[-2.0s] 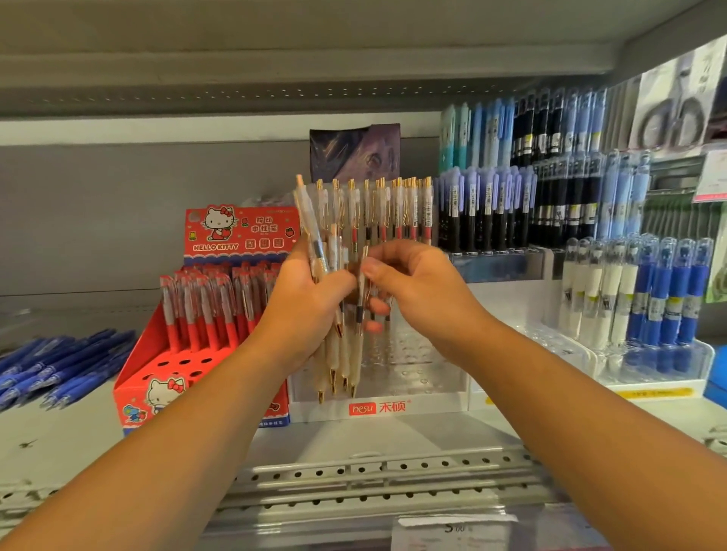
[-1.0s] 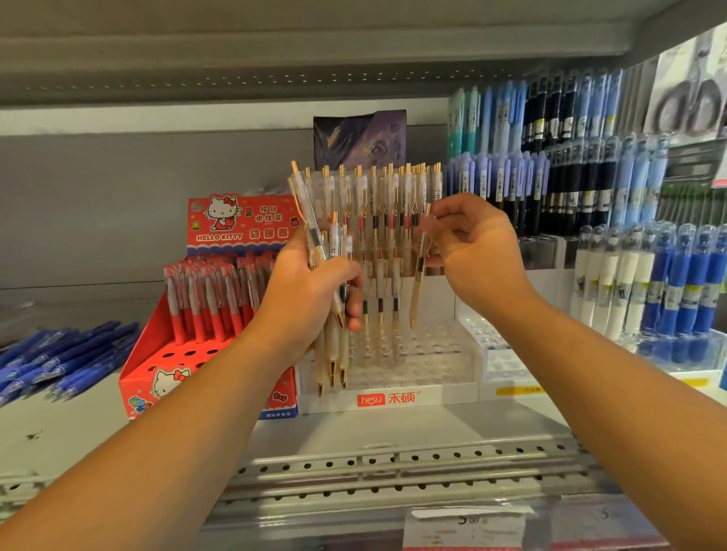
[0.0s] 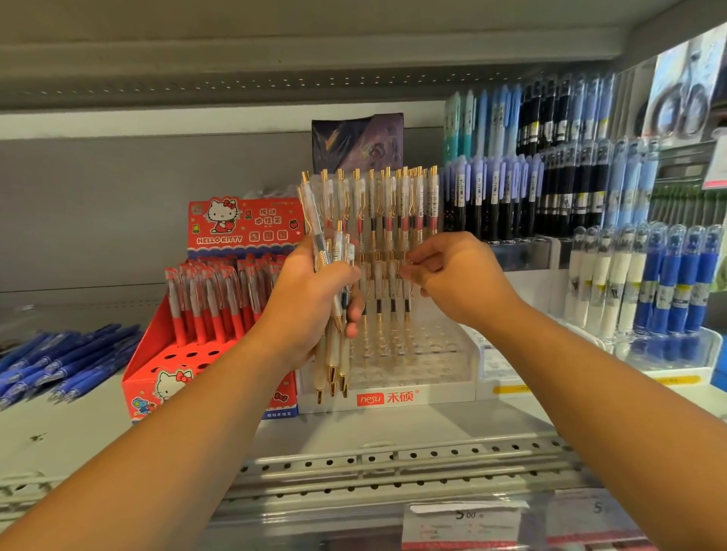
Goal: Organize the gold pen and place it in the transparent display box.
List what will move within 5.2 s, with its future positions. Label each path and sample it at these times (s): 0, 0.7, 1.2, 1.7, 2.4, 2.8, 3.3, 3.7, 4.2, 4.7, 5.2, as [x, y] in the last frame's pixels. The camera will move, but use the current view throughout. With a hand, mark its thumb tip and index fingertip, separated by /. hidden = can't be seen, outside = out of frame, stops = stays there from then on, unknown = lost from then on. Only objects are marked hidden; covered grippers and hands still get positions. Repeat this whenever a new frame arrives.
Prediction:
clear gold pen: hidden [355, 306] [429, 256] [432, 272] [424, 304] stops
clear gold pen: hidden hidden hidden hidden hidden [346, 288] [368, 298] [444, 257] [447, 276] [437, 303] hidden
left hand: [359, 272]/[357, 249] [365, 281]/[365, 251] [358, 284]/[355, 262] [361, 275]/[357, 261] [364, 288]/[359, 270] [369, 277]/[368, 261] [362, 272]/[359, 267] [359, 282]/[365, 271] [367, 258]/[387, 276] [365, 262]/[371, 269] [364, 258]/[376, 254]
right hand: [398, 266]/[405, 262] [358, 260]/[352, 259] [453, 208]/[440, 202] [441, 234]/[432, 227] [424, 265]/[431, 260] [353, 249]/[349, 229] [383, 252]/[379, 249] [463, 205]/[461, 199] [456, 229]/[453, 224] [442, 265]/[436, 259] [377, 255]/[368, 241]

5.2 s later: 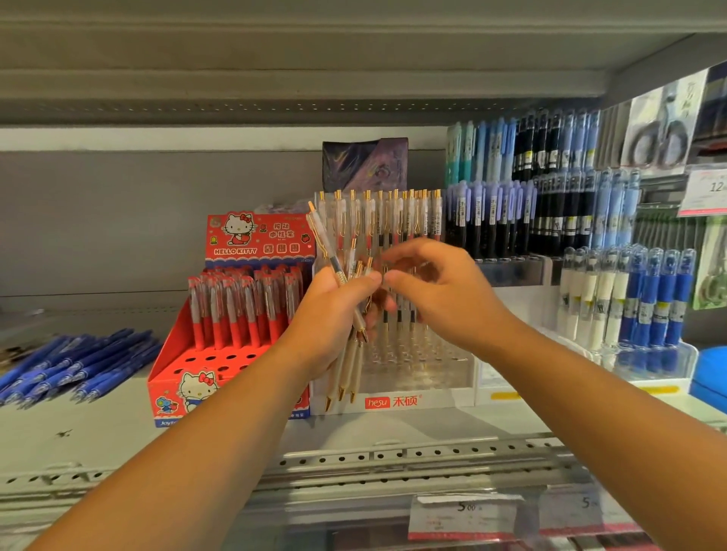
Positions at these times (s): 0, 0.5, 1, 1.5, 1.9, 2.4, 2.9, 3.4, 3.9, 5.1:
first bunch of gold pens: [349, 309] [337, 305] [318, 302] [290, 301] [286, 300] [288, 301] [294, 308] [293, 305] [295, 307] [300, 312]
clear gold pen: hidden [350, 315] [356, 295] [347, 279] [331, 300] [328, 323] [327, 325] [326, 328] stops
clear gold pen: hidden hidden hidden hidden hidden hidden [310, 326] [339, 311] [355, 288] hidden
left hand: [375, 271]/[385, 268] [357, 264]/[365, 258] [336, 258]/[357, 254] [298, 255]/[304, 265] [296, 256]/[304, 270] [299, 259]/[306, 268] [308, 263]/[318, 266] [312, 266]/[322, 256] [313, 272]/[316, 283] [318, 285]/[337, 278]
right hand: [387, 269]/[379, 256] [361, 289]/[353, 266] [368, 258]/[374, 241] [359, 248]/[364, 232] [334, 271]/[334, 256] [331, 295]/[330, 276] [304, 305]/[310, 278] [339, 275]/[344, 261] [360, 262]/[366, 248] [322, 289]/[321, 262]

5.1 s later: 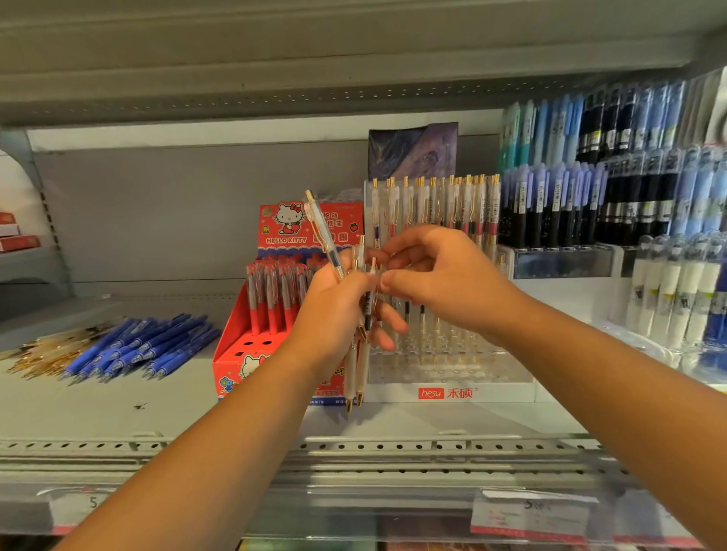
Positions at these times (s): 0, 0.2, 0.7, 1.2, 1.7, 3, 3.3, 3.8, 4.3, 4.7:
first bunch of gold pens: [356, 300] [357, 301] [352, 296] [353, 296] [354, 298] [350, 290] [349, 292] [368, 303] [373, 306] [374, 337]
clear gold pen: [368, 320] [371, 322] [397, 279] [433, 274] [408, 310] [408, 315] [408, 315] [408, 315] [408, 315] hidden
clear gold pen: hidden hidden hidden hidden hidden [425, 263] [454, 268] [431, 292] [424, 311] [433, 313]
left hand: [374, 273]/[393, 266] [377, 275]/[396, 259] [368, 267]/[385, 262] [367, 278]/[378, 278] [376, 269]/[399, 271] [374, 253]/[391, 265] [374, 246]/[380, 287] [380, 251]/[392, 284] [380, 274]/[393, 293] [399, 276]/[411, 293]
right hand: [378, 276]/[377, 250] [378, 284]/[384, 236] [413, 243]/[419, 216] [450, 242]/[451, 219] [406, 275]/[400, 256] [442, 217]/[444, 208] [461, 225]/[470, 213] [420, 263]/[433, 253] [415, 281]/[425, 271] [410, 226]/[421, 217]

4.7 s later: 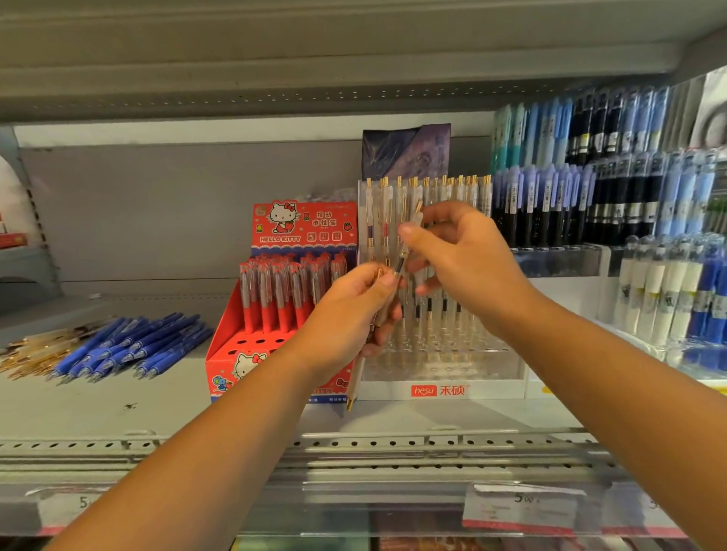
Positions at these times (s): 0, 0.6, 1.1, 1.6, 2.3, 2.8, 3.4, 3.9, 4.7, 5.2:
first bunch of gold pens: [367, 335] [371, 336] [387, 323] [395, 325] [417, 305] [461, 266] [452, 308] [451, 312] hidden hidden
clear gold pen: [401, 261] [435, 257] [450, 272] [432, 310] [441, 312] [448, 313] hidden hidden hidden hidden
left hand: [392, 274]/[405, 291] [391, 277]/[405, 296] [393, 287]/[411, 274] [395, 284]/[405, 267] [415, 268]/[412, 242] [410, 307]/[400, 238] [401, 309]/[403, 242] [375, 301]/[379, 234] outside [18, 327]/[10, 340]
right hand: [403, 225]/[414, 216] [453, 238]/[452, 221] [455, 246]/[461, 220] [429, 288]/[428, 264] [421, 285]/[437, 258] [459, 252]/[474, 205] [446, 297]/[444, 263] [438, 280]/[451, 240] [70, 335]/[96, 311] [40, 322]/[52, 320]

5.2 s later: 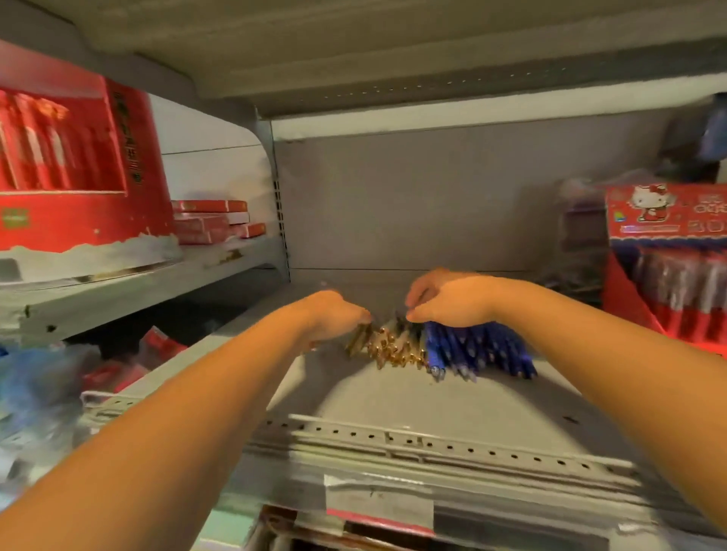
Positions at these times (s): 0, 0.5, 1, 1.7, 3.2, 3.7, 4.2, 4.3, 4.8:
second bunch of gold pens: [377, 342] [377, 342] [352, 341] [352, 343] [368, 270] [671, 277] outside outside outside
clear gold pen: hidden hidden hidden [394, 336] [416, 238] outside hidden hidden outside
left hand: [372, 317]/[348, 328] [377, 313]/[355, 317] [371, 327]/[344, 339] [373, 334]/[357, 334] [385, 252]/[380, 241] outside/[721, 227] unknown
right hand: [403, 313]/[404, 311] [374, 315]/[381, 327] [380, 323]/[382, 299] [387, 326]/[393, 330] [428, 253]/[412, 241] outside unknown

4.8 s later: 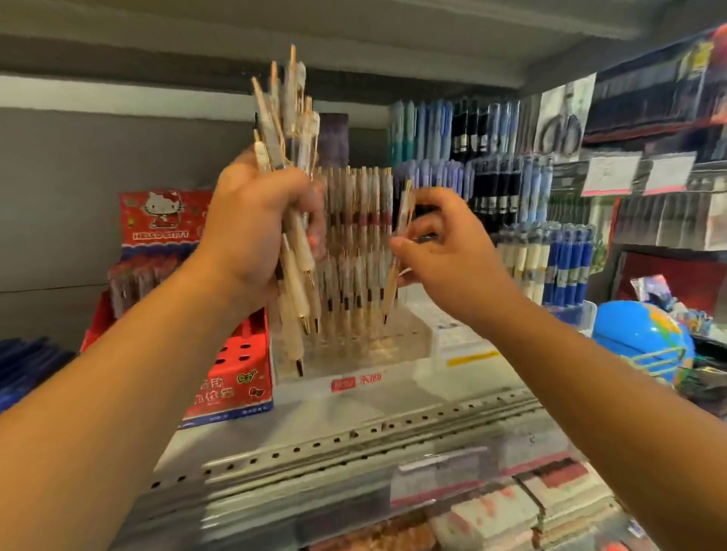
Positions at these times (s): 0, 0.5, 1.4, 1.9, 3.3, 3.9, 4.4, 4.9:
second bunch of gold pens: [289, 210] [299, 246] [314, 280] [320, 285] [316, 287] [317, 286] [321, 288] [328, 285]
clear gold pen: [398, 252] [391, 262] [375, 295] [377, 300] [377, 300] [377, 300] hidden hidden
clear gold pen: hidden hidden hidden hidden [398, 261] [388, 297] hidden hidden
left hand: [315, 208]/[308, 178] [320, 239]/[309, 217] [340, 263]/[327, 249] [347, 261]/[342, 244] [331, 244]/[328, 230] [334, 244]/[331, 242] [335, 239]/[340, 238] [340, 223]/[341, 236]
right hand: [393, 237]/[403, 198] [376, 261]/[382, 206] [366, 293]/[375, 248] [372, 232]/[371, 220] [407, 236]/[406, 209] [390, 274]/[388, 257] [328, 302]/[338, 276] [344, 285]/[329, 255]

